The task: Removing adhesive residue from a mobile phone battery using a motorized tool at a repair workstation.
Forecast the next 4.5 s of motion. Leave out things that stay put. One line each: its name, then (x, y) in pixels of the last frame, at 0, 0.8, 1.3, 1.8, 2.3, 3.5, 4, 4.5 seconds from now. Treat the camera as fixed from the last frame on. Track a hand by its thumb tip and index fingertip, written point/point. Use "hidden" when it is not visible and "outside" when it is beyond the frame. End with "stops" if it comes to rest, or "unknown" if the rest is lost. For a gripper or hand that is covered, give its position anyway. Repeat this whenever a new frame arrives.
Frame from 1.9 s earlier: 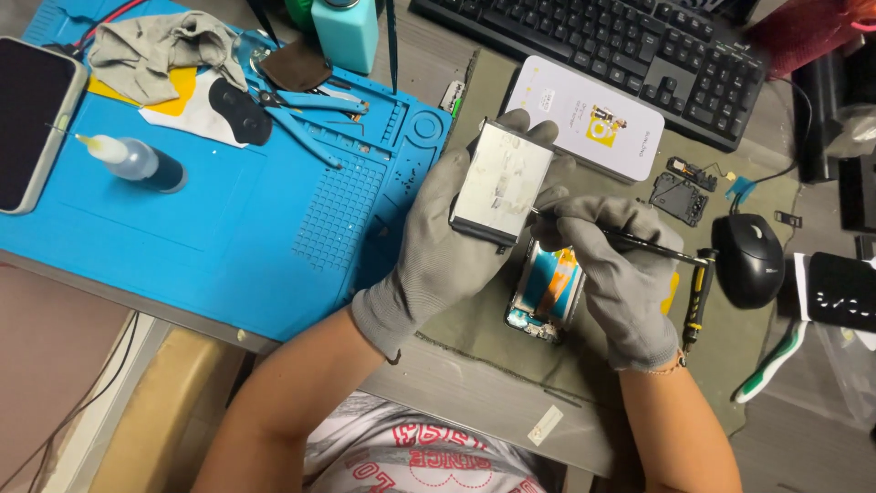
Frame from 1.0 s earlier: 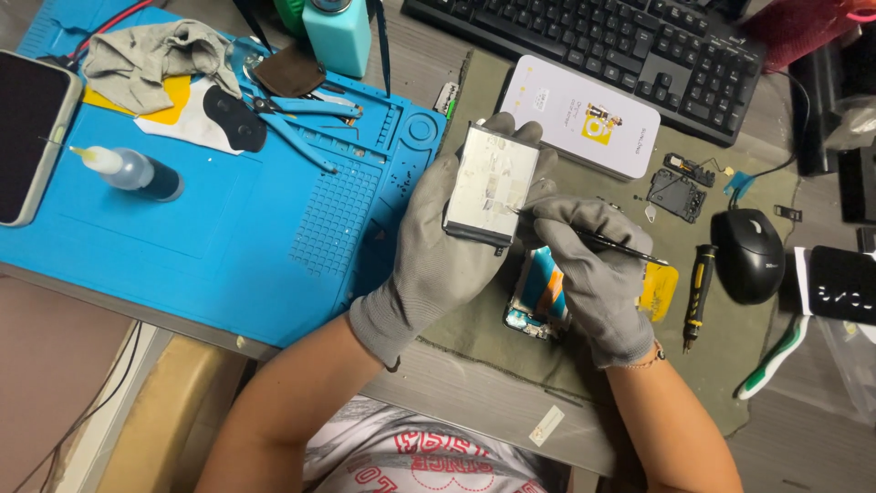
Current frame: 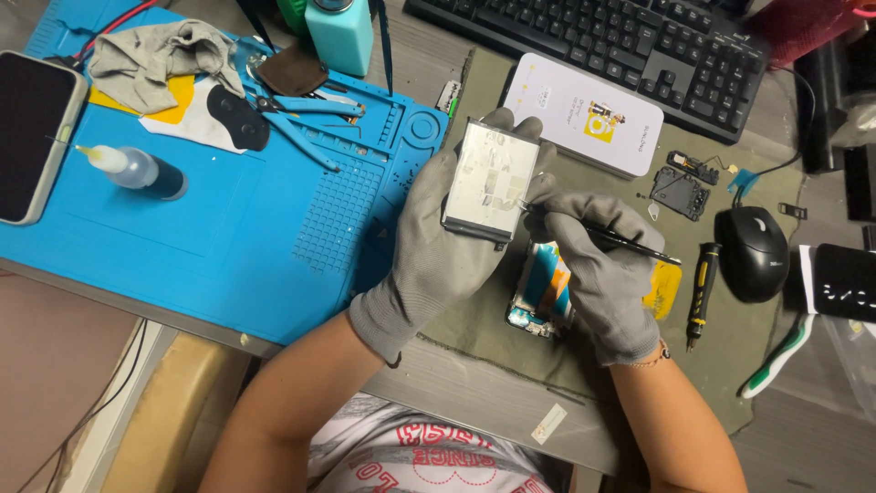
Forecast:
silver phone battery: (490, 181) (491, 182) (495, 185) (503, 195) (486, 181) (490, 186) (491, 189) (484, 181)
black tweezers: (598, 233) (599, 234) (600, 233) (611, 237) (582, 236) (579, 243) (584, 247) (584, 238)
left hand: (457, 147)/(510, 114) (456, 146)/(510, 117) (468, 152)/(505, 115) (479, 164)/(514, 131) (454, 151)/(493, 113) (454, 150)/(496, 114) (464, 160)/(500, 117) (450, 150)/(488, 112)
right hand: (555, 220)/(548, 226) (563, 218)/(558, 227) (547, 215)/(561, 238) (560, 214)/(562, 226) (563, 228)/(568, 241) (580, 230)/(572, 233) (594, 246)/(578, 238) (569, 229)/(550, 229)

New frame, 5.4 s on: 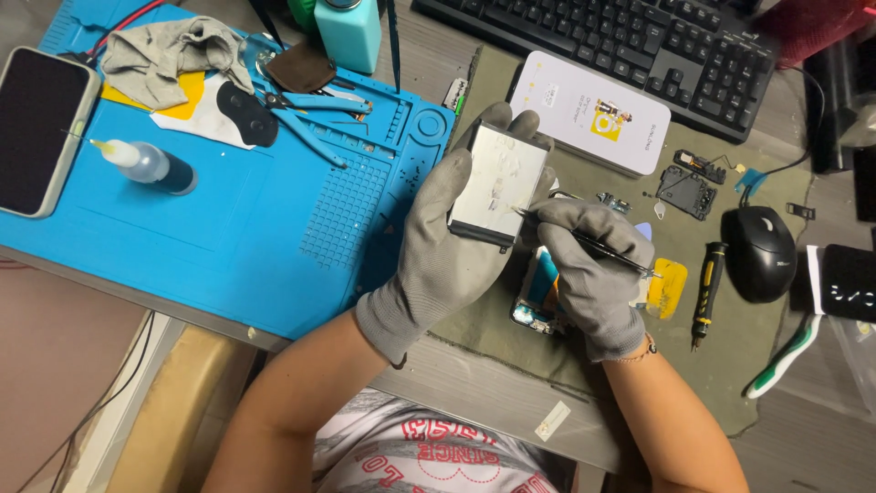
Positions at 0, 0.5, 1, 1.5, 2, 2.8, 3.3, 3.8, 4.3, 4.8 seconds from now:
left hand: (464, 154)/(507, 112) (468, 155)/(503, 111) (464, 150)/(495, 108) (463, 150)/(494, 108) (469, 156)/(501, 111) (473, 162)/(505, 122) (455, 150)/(487, 106) (462, 156)/(494, 111) stops
right hand: (604, 233)/(570, 231) (582, 219)/(588, 241) (599, 214)/(577, 231) (567, 241)/(553, 238) (560, 235)/(544, 230) (567, 218)/(558, 225) (585, 233)/(565, 208) (551, 227)/(545, 228) (588, 225)/(585, 231) (542, 218)/(538, 221)

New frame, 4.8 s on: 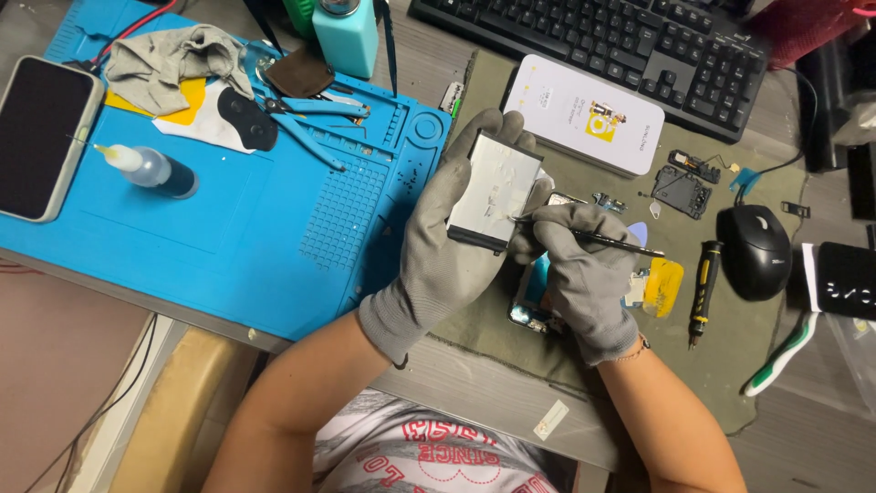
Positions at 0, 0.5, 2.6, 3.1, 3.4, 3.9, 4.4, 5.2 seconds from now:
silver phone battery: (494, 192) (487, 187) (490, 190) (490, 191) (491, 193) (496, 197) (486, 187) (460, 190)
left hand: (466, 163)/(495, 118) (457, 153)/(487, 112) (461, 157)/(492, 117) (460, 161)/(492, 116) (463, 161)/(494, 118) (482, 150)/(495, 128) (456, 155)/(485, 114) (399, 139)/(457, 99)
right hand: (541, 219)/(537, 222) (567, 220)/(571, 234) (572, 216)/(580, 237) (543, 228)/(539, 240) (572, 220)/(575, 254) (536, 226)/(550, 267) (614, 237)/(617, 236) (572, 219)/(560, 215)

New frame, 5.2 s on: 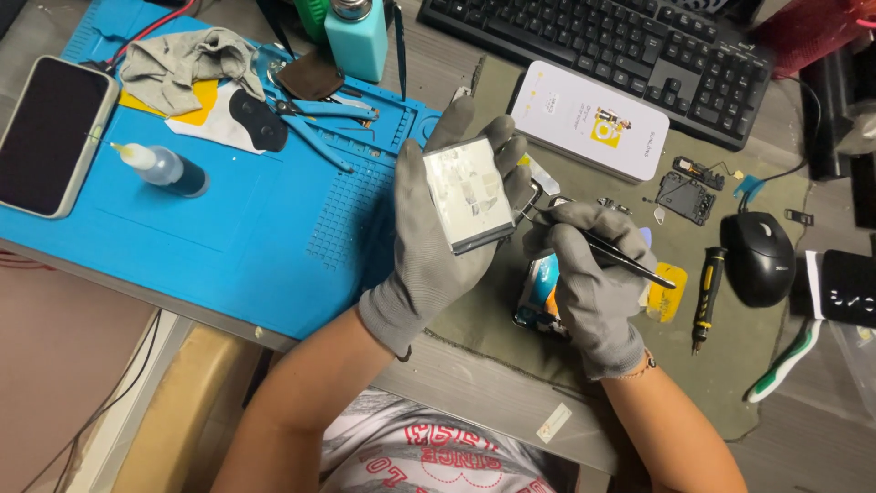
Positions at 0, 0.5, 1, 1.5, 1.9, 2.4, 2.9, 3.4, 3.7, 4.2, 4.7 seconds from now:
silver phone battery: (469, 194) (468, 210) (469, 209) (468, 209) (478, 204) (481, 209) (482, 212) (484, 215) (486, 216) (487, 220) (492, 228)
black tweezers: (600, 246) (582, 256) (566, 255) (561, 259) (578, 255) (574, 246) (576, 244) (579, 245) (580, 246) (584, 248) (600, 247)
left hand: (412, 143)/(468, 105) (396, 151)/(497, 123) (391, 159)/(489, 127) (395, 150)/(496, 127) (433, 124)/(510, 128) (459, 121)/(522, 138) (457, 126)/(532, 145) (470, 129)/(532, 159) (477, 131)/(538, 156) (499, 128)/(543, 164) (520, 128)/(530, 168)
right hand: (578, 224)/(566, 220) (566, 240)/(551, 253) (533, 239)/(538, 258) (524, 231)/(527, 233) (550, 231)/(545, 247) (536, 236)/(539, 236) (559, 233)/(570, 246) (560, 223)/(577, 246) (547, 230)/(564, 250) (550, 227)/(560, 244) (573, 238)/(597, 249)

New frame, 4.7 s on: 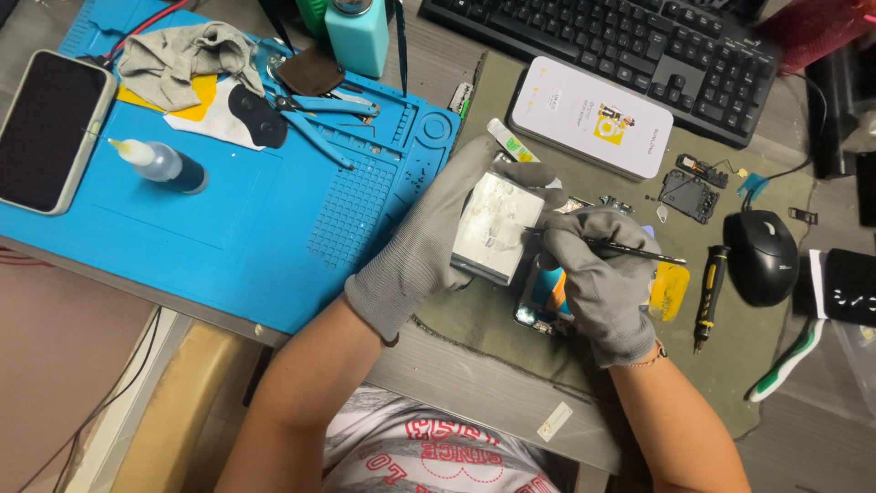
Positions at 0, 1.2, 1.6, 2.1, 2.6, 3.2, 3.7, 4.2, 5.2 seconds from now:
left hand: (526, 125)/(536, 166) (475, 151)/(531, 153) (464, 135)/(537, 160) (472, 131)/(531, 147) (474, 146)/(519, 151) (475, 147)/(535, 153) (486, 132)/(537, 148) (496, 117)/(539, 151) (493, 135)/(531, 151)
right hand: (578, 237)/(603, 248) (538, 240)/(538, 233) (540, 241)/(547, 250) (553, 235)/(583, 250) (536, 242)/(556, 245) (545, 239)/(552, 232) (548, 241)/(548, 252) (553, 232)/(555, 245) (563, 244)/(573, 248)

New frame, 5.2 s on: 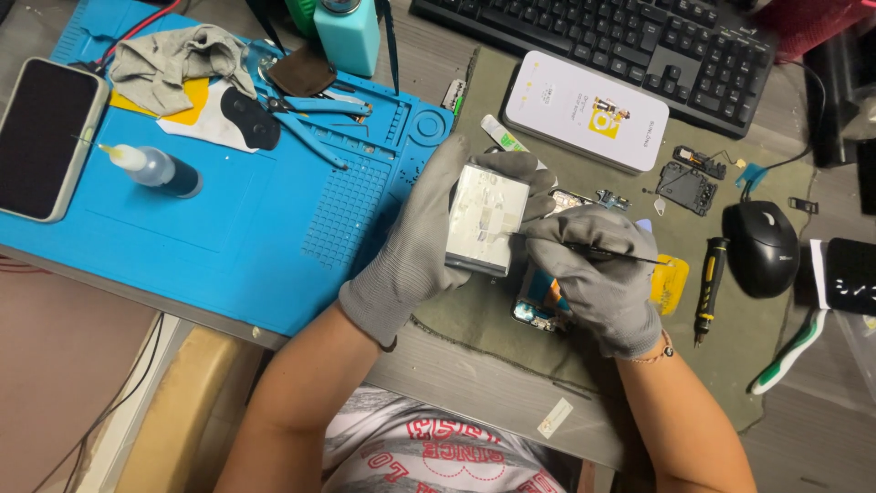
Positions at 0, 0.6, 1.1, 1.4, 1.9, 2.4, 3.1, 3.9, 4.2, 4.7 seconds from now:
black tweezers: (591, 251) (576, 303) (622, 246) (598, 242) (588, 243) (585, 240) (587, 238) (578, 243) stops
left hand: (486, 131)/(526, 147) (493, 159)/(521, 163) (461, 138)/(537, 160) (479, 127)/(526, 149) (477, 123)/(525, 150) (483, 127)/(526, 155) (483, 128)/(525, 153) (484, 129)/(525, 157) (490, 128)/(530, 158) (488, 137)/(531, 162)
right hand: (561, 239)/(571, 243) (533, 247)/(554, 242) (572, 229)/(587, 252) (556, 238)/(552, 249) (523, 246)/(536, 259) (530, 238)/(535, 243) (526, 236)/(534, 222) (531, 233)/(533, 223) (537, 246)/(537, 231) (548, 251)/(542, 241)

